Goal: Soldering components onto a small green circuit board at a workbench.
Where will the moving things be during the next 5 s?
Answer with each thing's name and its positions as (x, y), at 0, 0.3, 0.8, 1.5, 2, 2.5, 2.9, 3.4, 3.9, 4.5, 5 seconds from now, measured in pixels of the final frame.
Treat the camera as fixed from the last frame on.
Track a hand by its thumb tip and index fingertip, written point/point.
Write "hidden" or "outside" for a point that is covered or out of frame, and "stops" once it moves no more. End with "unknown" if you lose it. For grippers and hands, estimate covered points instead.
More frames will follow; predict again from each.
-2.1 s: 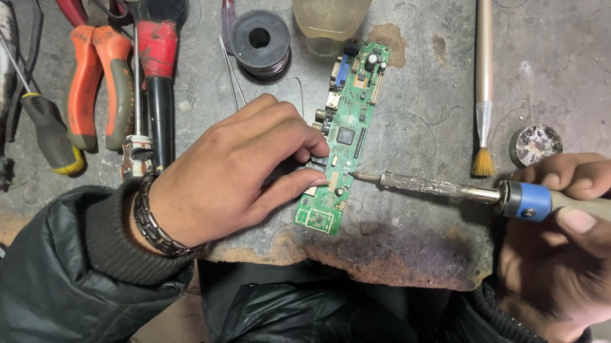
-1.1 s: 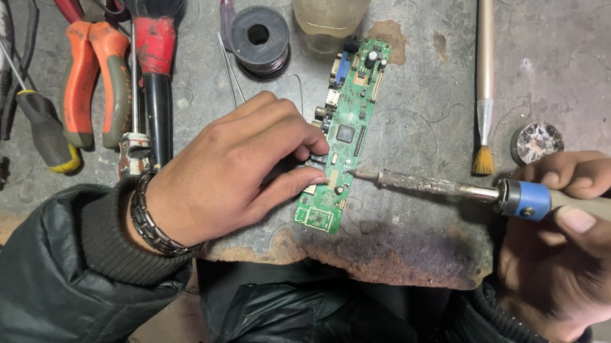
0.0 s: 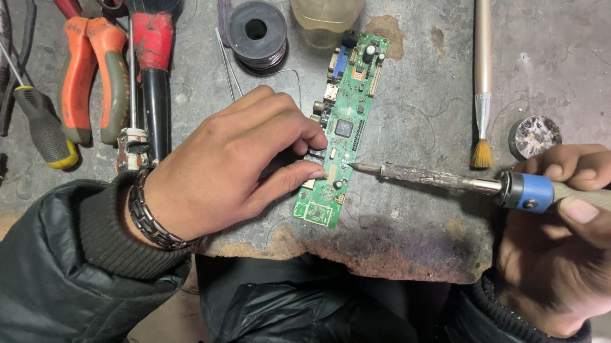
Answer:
soldering iron with blue collar: (502, 189) (516, 186) (501, 188) (501, 186) (501, 186) (508, 181) (504, 179) (492, 178) (492, 178) (493, 180) (496, 182)
right hand: (570, 208)/(584, 184) (576, 204)/(595, 184) (570, 208)/(586, 183) (567, 208)/(584, 183) (565, 204)/(583, 183) (581, 198)/(592, 179) (580, 195)/(591, 178) (567, 195)/(576, 176) (564, 196)/(576, 176) (562, 198)/(578, 178) (562, 203)/(579, 183)

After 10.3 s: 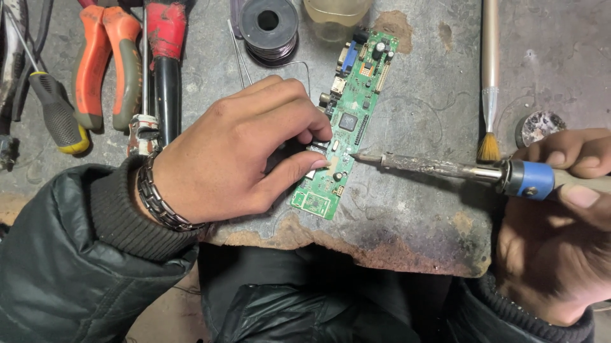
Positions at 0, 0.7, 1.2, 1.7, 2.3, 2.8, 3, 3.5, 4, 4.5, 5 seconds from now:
right hand: (570, 191)/(591, 174) (571, 193)/(590, 177) (568, 193)/(591, 181) (565, 193)/(580, 176) (567, 193)/(575, 175) (565, 194)/(585, 181) (568, 195)/(574, 176) (569, 194)/(570, 172) (570, 194)/(590, 179) stops

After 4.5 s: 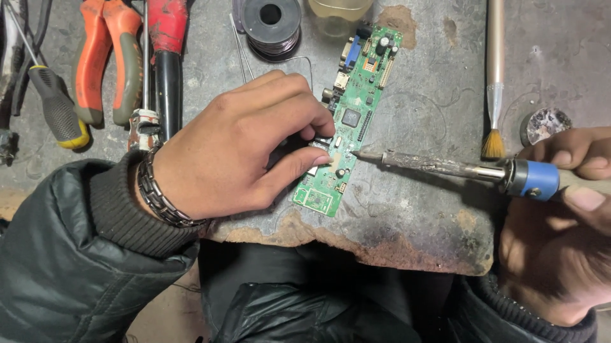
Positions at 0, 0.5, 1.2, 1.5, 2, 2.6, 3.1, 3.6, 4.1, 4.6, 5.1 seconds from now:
soldering iron with blue collar: (506, 175) (502, 175) (501, 176) (500, 175) (501, 175) (501, 174) (504, 173) (506, 174) (509, 176) (489, 179) (490, 181)
left hand: (331, 152)/(324, 135) (331, 153)/(324, 135) (330, 152)/(323, 134) (331, 152)/(323, 134) (330, 152)/(323, 134) (330, 151)/(323, 135) (332, 151)/(324, 134) (331, 151)/(324, 134) (317, 134)/(322, 116) (306, 132)/(310, 116) (309, 134)/(310, 116)
right hand: (572, 193)/(593, 179) (570, 190)/(593, 177) (568, 192)/(591, 178) (568, 193)/(589, 174) (569, 190)/(590, 176) (569, 191)/(591, 175) (573, 189)/(593, 174) (575, 189)/(596, 174) (590, 213)/(607, 188) (556, 209)/(578, 185) (558, 213)/(579, 187)

